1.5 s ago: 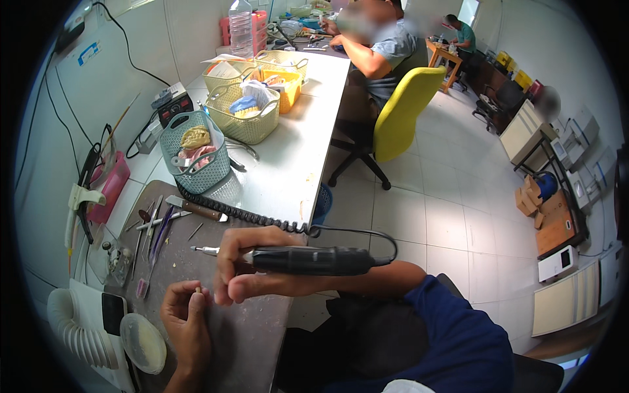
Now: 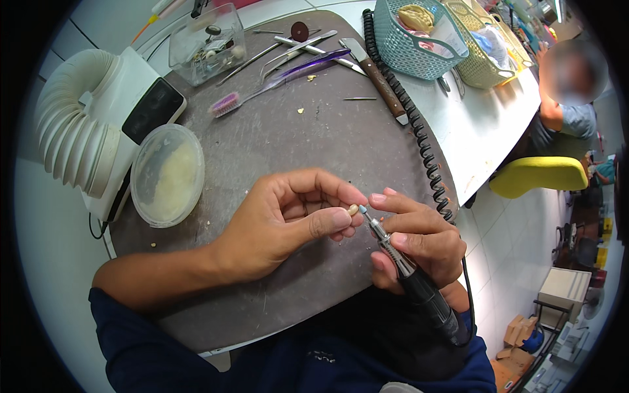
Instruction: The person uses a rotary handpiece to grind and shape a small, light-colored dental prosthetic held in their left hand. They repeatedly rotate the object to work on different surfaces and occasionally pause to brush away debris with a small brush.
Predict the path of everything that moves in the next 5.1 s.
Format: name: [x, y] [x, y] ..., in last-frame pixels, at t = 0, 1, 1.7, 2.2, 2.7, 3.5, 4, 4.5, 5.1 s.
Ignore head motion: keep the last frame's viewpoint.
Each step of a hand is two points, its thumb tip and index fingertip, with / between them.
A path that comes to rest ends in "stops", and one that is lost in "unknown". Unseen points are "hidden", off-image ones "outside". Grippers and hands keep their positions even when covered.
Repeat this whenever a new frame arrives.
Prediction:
left hand: [347, 216]/[356, 199] [347, 220]/[353, 206] [347, 223]/[348, 212] [346, 225]/[346, 214] [349, 225]/[352, 207] unknown

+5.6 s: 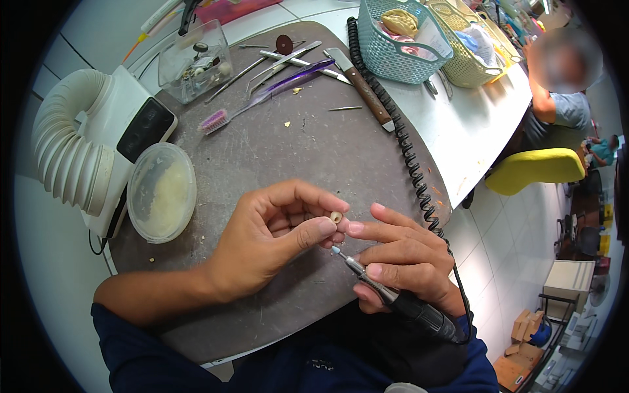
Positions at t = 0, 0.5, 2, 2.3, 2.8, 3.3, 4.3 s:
black rotary handpiece: [406, 304] [412, 298] [414, 290] stops
right hand: [349, 282]/[374, 266] [353, 274]/[378, 257] [352, 262]/[377, 242] [350, 264]/[374, 246] [350, 265]/[373, 246] unknown

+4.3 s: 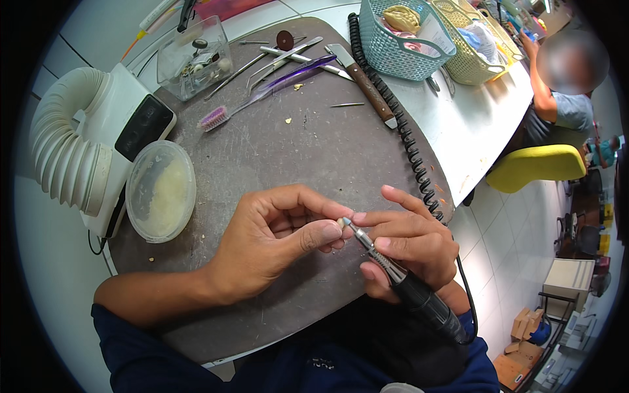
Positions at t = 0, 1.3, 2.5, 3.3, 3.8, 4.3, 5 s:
black rotary handpiece: [414, 292] [410, 293] [462, 216] [483, 186] [478, 191] [462, 193] [453, 221]
left hand: [335, 230]/[343, 215] [335, 232]/[339, 214] [365, 250]/[371, 245] [387, 245]/[394, 245] [378, 229]/[384, 224] [361, 219]/[364, 213] [323, 164]/[326, 155]
right hand: [355, 265]/[381, 245] [352, 266]/[377, 244] [407, 178]/[410, 169] [434, 148]/[430, 146] [425, 151]/[421, 147] [407, 155]/[406, 150] [387, 164]/[372, 140]

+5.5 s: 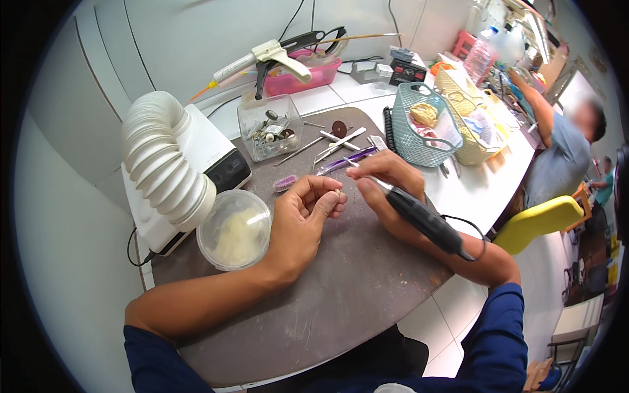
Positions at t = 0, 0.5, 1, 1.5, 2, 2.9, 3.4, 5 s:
black rotary handpiece: [411, 211] [413, 213] [409, 206] [413, 200] [420, 200] stops
small ivory dental crown: [338, 193] [335, 198] [332, 198] [329, 199] [326, 200] [332, 200] stops
left hand: [337, 192]/[338, 184] [328, 197]/[335, 188] [320, 199]/[321, 196] [320, 201]/[323, 190] [326, 203]/[328, 194] [334, 205]/[333, 193] [334, 206]/[335, 196] [334, 206]/[338, 195]
right hand: [360, 183]/[358, 171] [361, 201]/[363, 186] [354, 203]/[358, 195] [359, 200]/[360, 191] [364, 196]/[363, 191] stops

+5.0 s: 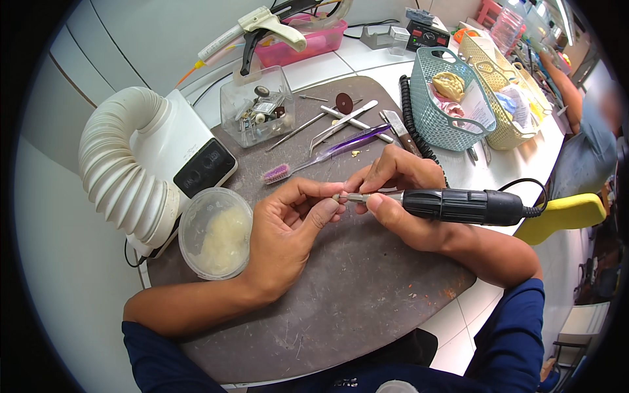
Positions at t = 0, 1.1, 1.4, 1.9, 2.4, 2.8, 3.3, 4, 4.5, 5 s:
right hand: [372, 199]/[372, 188] [371, 199]/[371, 188] [370, 199]/[370, 189] [372, 195]/[372, 188] [380, 193]/[378, 186] [371, 201]/[372, 189] [374, 203]/[376, 189] [373, 201]/[375, 189] [377, 200]/[379, 189] [384, 199]/[385, 187]

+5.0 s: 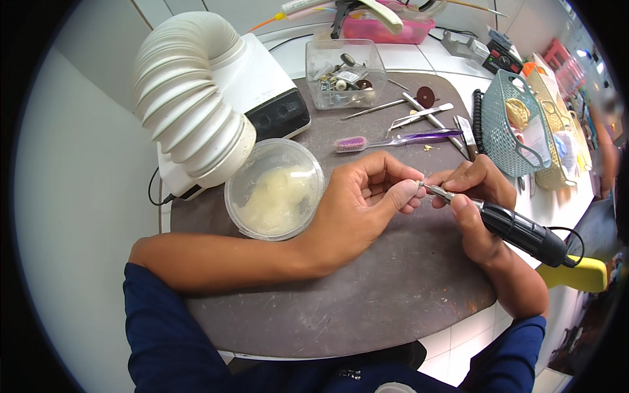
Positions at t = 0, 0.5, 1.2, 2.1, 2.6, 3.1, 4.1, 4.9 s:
black rotary handpiece: [505, 224] [525, 186] [435, 227] [436, 229] [436, 229] [445, 226] [463, 212] [465, 215]
small ivory dental crown: [418, 184] hidden hidden hidden hidden hidden hidden [358, 157]
round clear plastic tub with pale yellow contents: [274, 190] [274, 190] [274, 190] [424, 112] [434, 48] [440, 52] stops
left hand: [417, 187]/[419, 180] [425, 246]/[431, 235] [405, 316]/[419, 315] [396, 338]/[411, 333] [400, 330]/[414, 330] [422, 277]/[437, 278] [351, 150]/[358, 135] [357, 159]/[363, 150]
right hand: [454, 199]/[455, 187] [489, 160]/[476, 174] [423, 231]/[456, 214] [403, 157]/[450, 69] [449, 41]/[456, 30] [441, 240]/[467, 239] [397, 167]/[395, 155] [391, 181]/[400, 168]

